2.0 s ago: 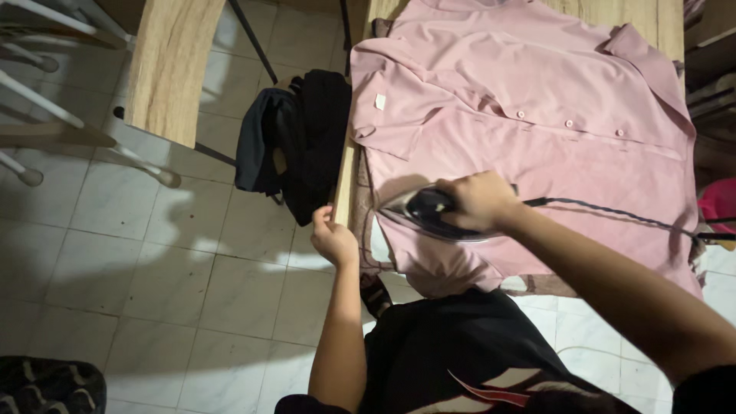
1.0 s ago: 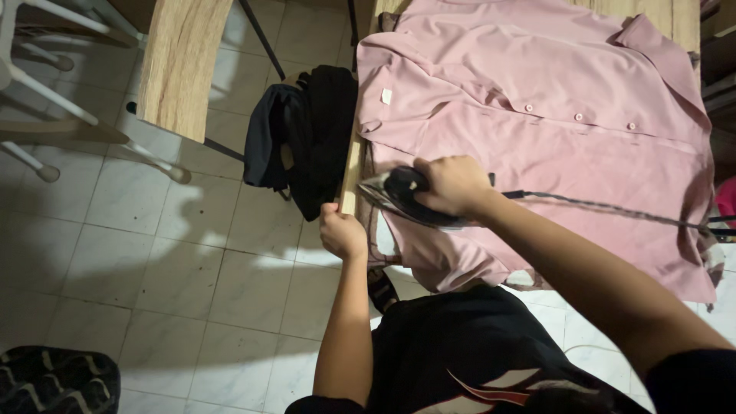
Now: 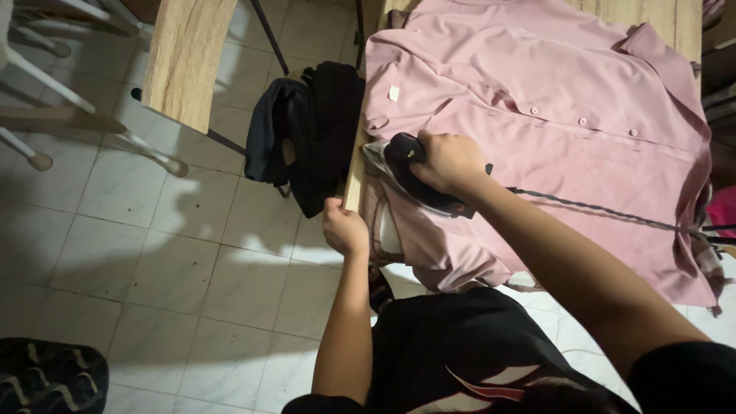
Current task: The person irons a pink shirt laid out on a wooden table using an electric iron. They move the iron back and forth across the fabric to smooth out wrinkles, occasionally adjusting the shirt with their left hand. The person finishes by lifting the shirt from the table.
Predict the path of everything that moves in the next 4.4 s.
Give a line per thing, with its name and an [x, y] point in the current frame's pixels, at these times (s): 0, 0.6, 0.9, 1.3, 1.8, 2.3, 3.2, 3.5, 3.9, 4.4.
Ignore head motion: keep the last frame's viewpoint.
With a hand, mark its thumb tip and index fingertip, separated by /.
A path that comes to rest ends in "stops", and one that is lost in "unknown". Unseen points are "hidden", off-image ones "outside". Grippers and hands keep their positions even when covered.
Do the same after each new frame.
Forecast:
black and silver electric iron: [421, 175] [466, 208] [430, 173] [462, 196] [438, 168] [490, 218] [496, 219] [468, 169] [471, 170] [486, 184]
left hand: [341, 209]/[342, 204] [343, 207]/[341, 207] [341, 210]/[339, 209] [336, 213]/[338, 208] [333, 216]/[336, 210] [344, 209]/[340, 188] [394, 200]/[387, 180] [400, 197]/[384, 177] stops
right hand: [414, 169]/[426, 150] [465, 202]/[480, 184] [429, 164]/[438, 145] [461, 186]/[474, 172] [437, 156]/[449, 142] [489, 205]/[504, 196] [496, 205]/[513, 197] [470, 153]/[483, 145] [471, 153]/[488, 144] [487, 167]/[503, 160]

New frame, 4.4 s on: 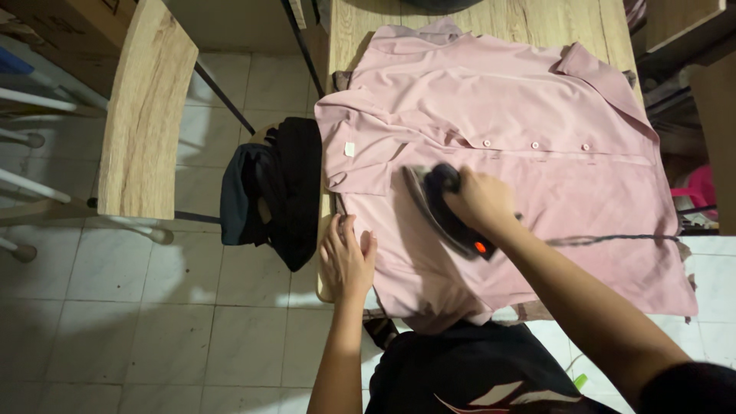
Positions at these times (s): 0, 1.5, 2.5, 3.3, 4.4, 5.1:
black and silver electric iron: [451, 209] [458, 248] [489, 265] [473, 248] [507, 295] [505, 294]
left hand: [372, 235]/[350, 216] [342, 235]/[334, 220] [366, 234]/[350, 219] [380, 242]/[373, 226] [397, 248]/[395, 231] [399, 247]/[394, 229]
right hand: [448, 194]/[463, 183] [459, 252]/[466, 229] [494, 261]/[506, 251] [477, 242]/[488, 230] [511, 292]/[525, 279] [507, 292]/[525, 282]

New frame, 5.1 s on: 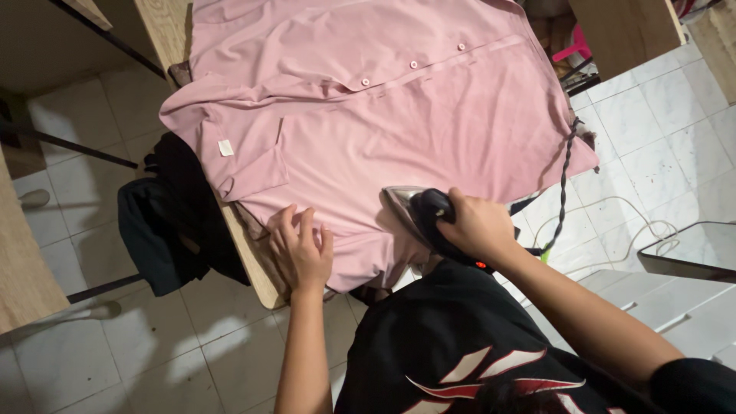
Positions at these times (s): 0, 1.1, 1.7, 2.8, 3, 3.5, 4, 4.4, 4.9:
black and silver electric iron: [440, 225] [400, 190] [435, 197] [445, 191] [456, 200] [362, 125] [414, 154] [497, 202] [440, 143]
left hand: [325, 226]/[312, 211] [333, 220]/[328, 206] [325, 219]/[300, 196] [330, 220]/[305, 192] [331, 217]/[305, 190] [327, 221]/[303, 194] stops
right hand: [440, 223]/[454, 206] [403, 181]/[411, 166] [435, 187]/[448, 172] [445, 184]/[457, 168] [455, 194]/[468, 178] [355, 106]/[360, 93] [413, 143]/[421, 127] [499, 197]/[512, 183] [440, 129]/[449, 116]

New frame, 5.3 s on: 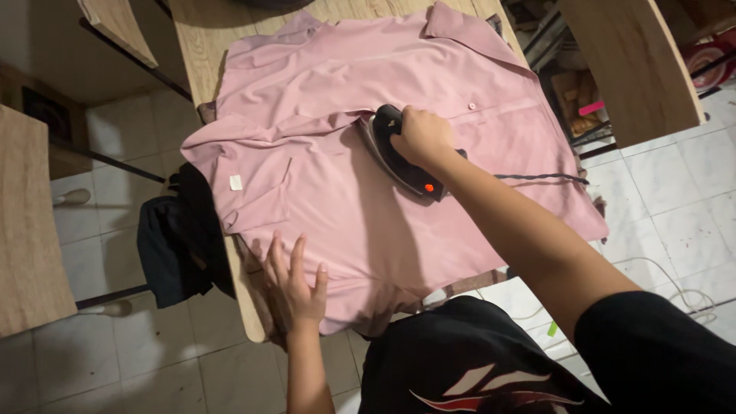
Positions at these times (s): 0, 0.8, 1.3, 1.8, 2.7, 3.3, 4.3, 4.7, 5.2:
black and silver electric iron: [404, 153] [493, 244] [418, 160] [428, 199] [427, 212] [426, 202] [429, 204] [429, 208] [462, 236]
left hand: [325, 265]/[304, 236] [370, 236]/[359, 206] [361, 248]/[344, 219] [355, 250]/[339, 221] [337, 257]/[319, 229] stops
right hand: [400, 137]/[408, 125] [495, 239]/[511, 227] [415, 145]/[426, 132] [427, 188]/[438, 174] [424, 206]/[431, 189] [425, 195]/[431, 178] [430, 197]/[434, 181] [430, 201]/[435, 186] [463, 228]/[473, 212]

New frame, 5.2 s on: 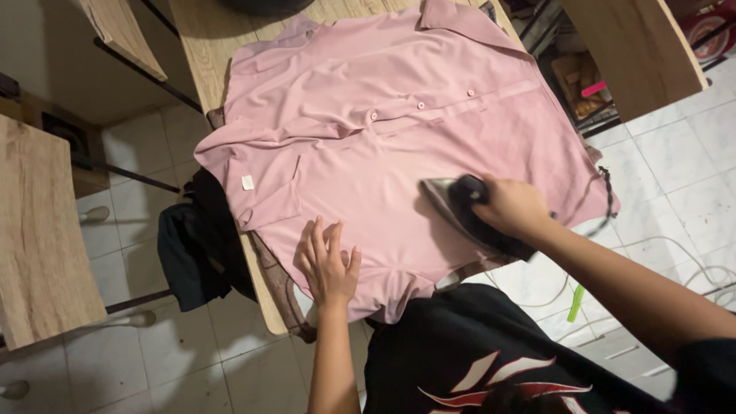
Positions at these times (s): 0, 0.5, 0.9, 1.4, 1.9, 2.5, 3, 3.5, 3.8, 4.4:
black and silver electric iron: [478, 215] [464, 192] [433, 145] [538, 225] [496, 160] [504, 177] [535, 213] [472, 139] [484, 155] [510, 189]
left hand: [358, 249]/[338, 222] [357, 249]/[338, 223] [384, 240]/[364, 212] [417, 218]/[398, 192] [424, 230]/[406, 202] [422, 233]/[403, 207] [438, 221]/[425, 191] [428, 233]/[411, 204] [430, 229]/[415, 200] [429, 226]/[414, 196]
right hand: [479, 207]/[486, 190] [460, 179]/[472, 168] [432, 131]/[440, 120] [538, 217]/[555, 205] [496, 144]/[509, 132] [503, 164]/[516, 150] [535, 205]/[552, 192] [469, 124]/[482, 113] [481, 143]/[494, 131] [508, 176]/[522, 166]

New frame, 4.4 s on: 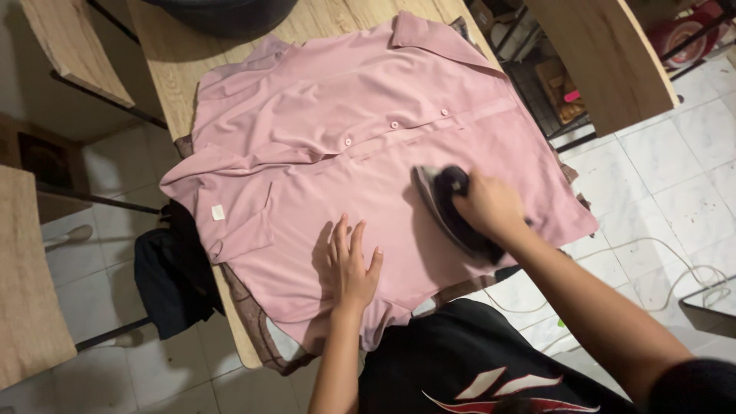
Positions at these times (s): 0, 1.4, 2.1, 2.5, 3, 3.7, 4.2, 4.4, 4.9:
black and silver electric iron: [462, 212] [434, 194] [470, 231] [478, 221] [455, 169] [463, 211] [435, 168] [438, 168] [459, 180]
left hand: [380, 252]/[364, 222] [376, 265]/[356, 238] [376, 270]/[358, 243] [383, 266]/[366, 237] [376, 275]/[356, 250] [381, 270]/[363, 244] [378, 272]/[359, 247] [385, 268]/[366, 243] [389, 267]/[370, 241]
right hand: [459, 198]/[474, 188] [430, 180]/[446, 169] [465, 223]/[486, 208] [474, 205]/[495, 198] [449, 151]/[465, 140] [460, 198]/[477, 186] [430, 153]/[443, 136] [431, 152]/[444, 134] [459, 165]/[470, 152]

